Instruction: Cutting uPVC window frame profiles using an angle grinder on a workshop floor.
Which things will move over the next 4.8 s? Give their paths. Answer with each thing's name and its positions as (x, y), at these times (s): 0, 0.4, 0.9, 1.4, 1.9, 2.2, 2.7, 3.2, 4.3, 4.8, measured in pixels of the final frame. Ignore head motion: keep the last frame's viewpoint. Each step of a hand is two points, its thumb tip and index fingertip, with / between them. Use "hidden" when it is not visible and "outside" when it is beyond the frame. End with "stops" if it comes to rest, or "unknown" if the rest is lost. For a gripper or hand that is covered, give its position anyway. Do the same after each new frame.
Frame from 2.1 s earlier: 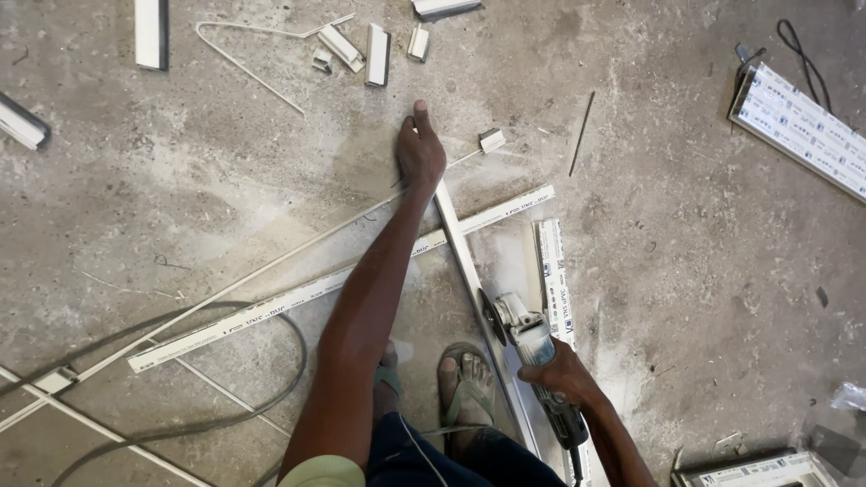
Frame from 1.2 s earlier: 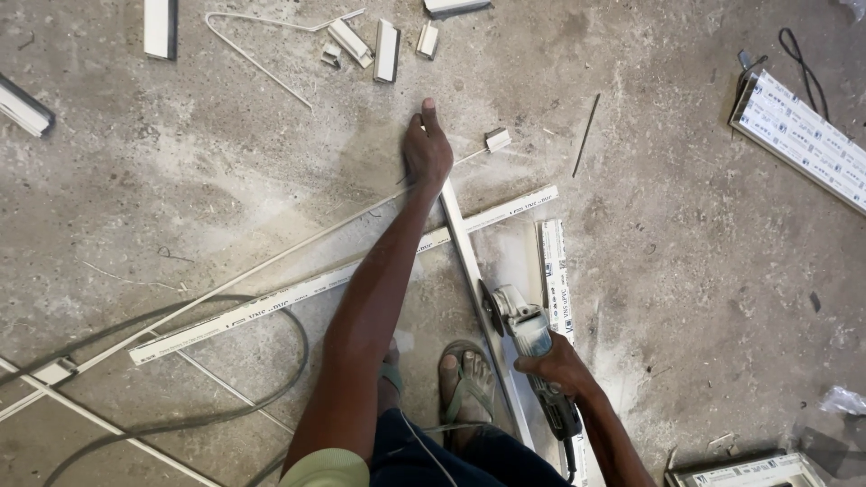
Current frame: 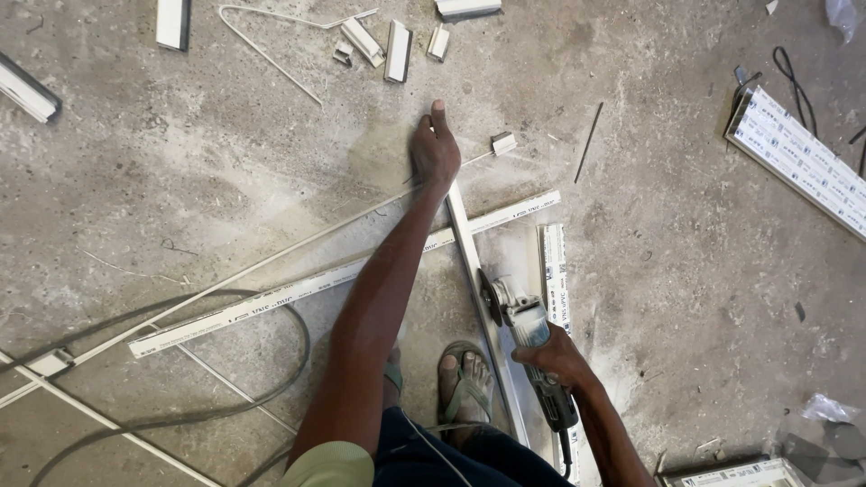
angle grinder: (534, 341) (533, 336) (533, 333) (532, 327) (532, 322) (533, 318) (532, 314) (531, 309) (531, 297) (539, 316)
right hand: (515, 358)/(523, 335) (513, 353)/(526, 322) (513, 349)/(524, 324) (511, 344)/(524, 319) (510, 338)/(520, 317) (510, 334)/(520, 313) (509, 330)/(520, 314) (509, 324)/(517, 310) (509, 313)/(520, 305) (517, 333)/(529, 313)

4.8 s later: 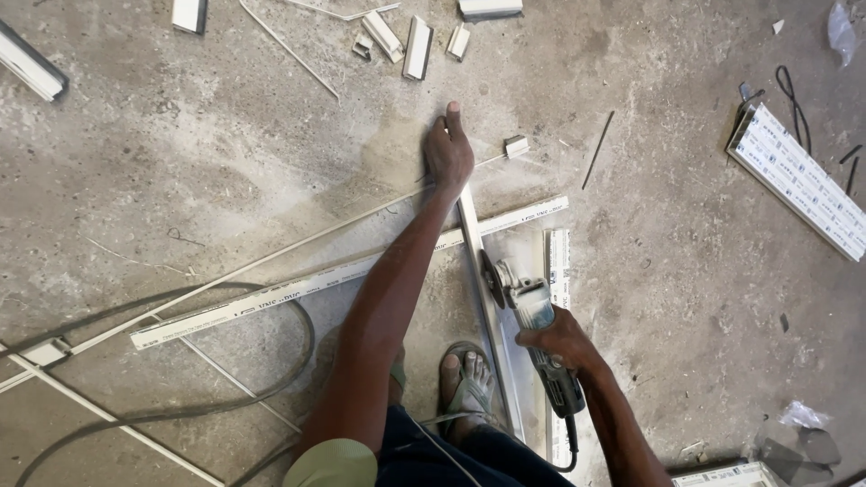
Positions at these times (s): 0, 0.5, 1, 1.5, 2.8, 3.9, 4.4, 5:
angle grinder: (539, 325) (578, 364) (646, 403) (668, 395) (628, 393) (599, 431) (559, 406) (555, 406)
long plain white uPVC profile: (489, 300) (495, 300) (485, 213) (569, 28) (495, 122) (473, 161) (457, 176) (458, 176)
left hand: (454, 105)/(461, 135) (477, 134)/(439, 128) outside (69, 458)/(174, 317) (496, 221)/(486, 219) (509, 207)/(499, 213) (485, 203)/(455, 207) (470, 174)/(468, 182)
right hand: (516, 341)/(528, 321) (554, 380)/(555, 371) (638, 412)/(620, 390) (662, 396)/(646, 374) (623, 400)/(607, 386) (587, 437)/(580, 422) (547, 426)/(547, 401) (543, 431)/(543, 410)

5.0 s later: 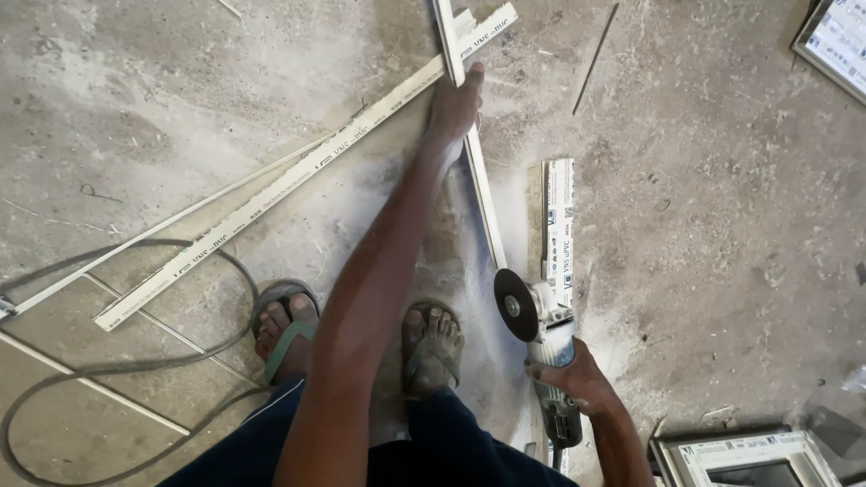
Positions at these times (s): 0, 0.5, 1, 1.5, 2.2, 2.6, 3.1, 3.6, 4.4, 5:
left hand: (466, 65)/(471, 79) (451, 45)/(460, 63) (455, 47)/(464, 76) (465, 53)/(459, 76) (468, 52)/(469, 66) (485, 105)/(479, 125) (473, 98)/(479, 139) (474, 95)/(481, 135) (474, 96)/(487, 120) (477, 99)/(489, 124)
right hand: (530, 377)/(538, 354) (535, 374)/(546, 352) (532, 367)/(541, 345) (527, 360)/(536, 336) (535, 362)/(543, 340) (540, 368)/(545, 345) (535, 373)/(548, 349) (538, 372)/(544, 347) (538, 366)/(545, 343) (536, 359)/(546, 333)

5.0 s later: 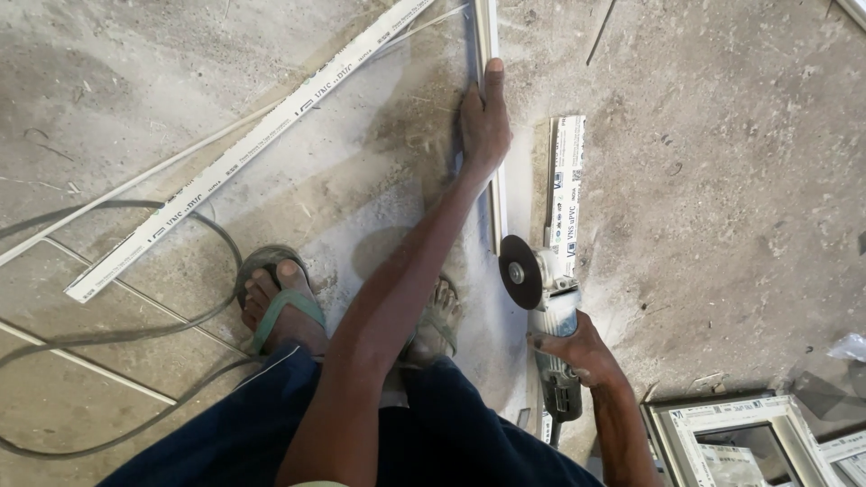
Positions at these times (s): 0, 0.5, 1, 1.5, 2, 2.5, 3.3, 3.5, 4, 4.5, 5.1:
angle grinder: (552, 325) (551, 319) (552, 314) (552, 309) (551, 305) (551, 301) (553, 294) (555, 293) (577, 325) (569, 332) (579, 340)
long plain white uPVC profile: (489, 46) (492, 48) (495, 49) (495, 49) (497, 50) (499, 51) (500, 53) (503, 52) (503, 40) (503, 48) (526, 6)
left hand: (496, 68)/(506, 97) (498, 71)/(504, 104) (501, 71)/(506, 105) (502, 70)/(508, 103) (503, 72)/(510, 104) (504, 73)/(508, 107) (506, 73)/(509, 88) (510, 70)/(504, 90) (511, 69)/(518, 86) (527, 80)/(505, 74) outside
right hand: (531, 347)/(543, 321) (531, 340)/(541, 315) (529, 336)/(545, 305) (528, 329)/(548, 298) (528, 327)/(543, 301) (528, 321)/(541, 297) (531, 315)/(542, 288) (534, 314)/(544, 289) (553, 343)/(569, 316) (548, 346)/(561, 319) (554, 357)/(560, 338)

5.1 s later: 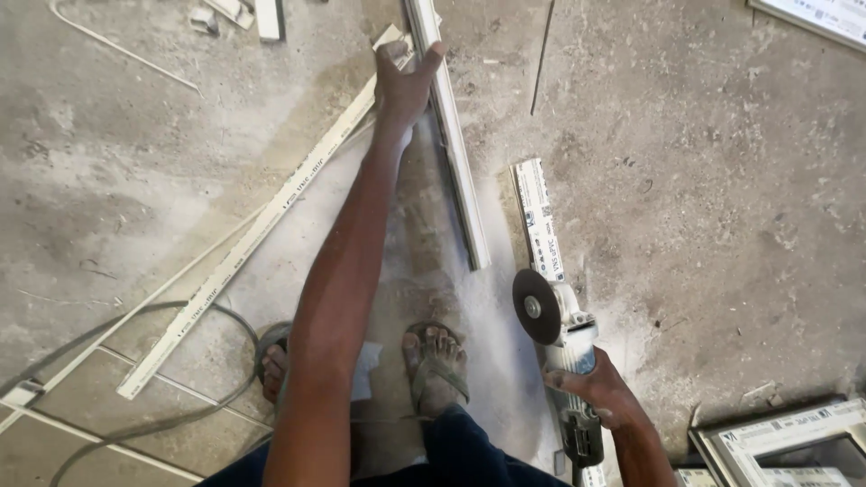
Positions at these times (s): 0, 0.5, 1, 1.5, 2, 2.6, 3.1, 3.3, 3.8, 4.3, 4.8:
angle grinder: (570, 358) (572, 359) (558, 352) (547, 348) (540, 345) (535, 335) (534, 330) (532, 326) (529, 322) (526, 313) (524, 305)
long plain white uPVC profile: (438, 74) (431, 70) (428, 114) stops
left hand: (436, 47)/(403, 52) (444, 65)/(398, 49) (430, 74)/(409, 99) (430, 80)/(434, 105) (428, 82)/(434, 105) (425, 80)/(433, 101) (423, 79)/(431, 98) (422, 78)/(430, 98) (421, 81)/(428, 98) stops
right hand: (548, 382)/(553, 359) (553, 379)/(556, 365) (537, 376)/(552, 346) (528, 370)/(539, 342) (520, 367)/(531, 344) (515, 360)/(528, 332) (512, 354)/(527, 326) (510, 351)/(526, 322) (508, 348)/(523, 318) (508, 338)/(518, 317) (505, 331)/(516, 306)

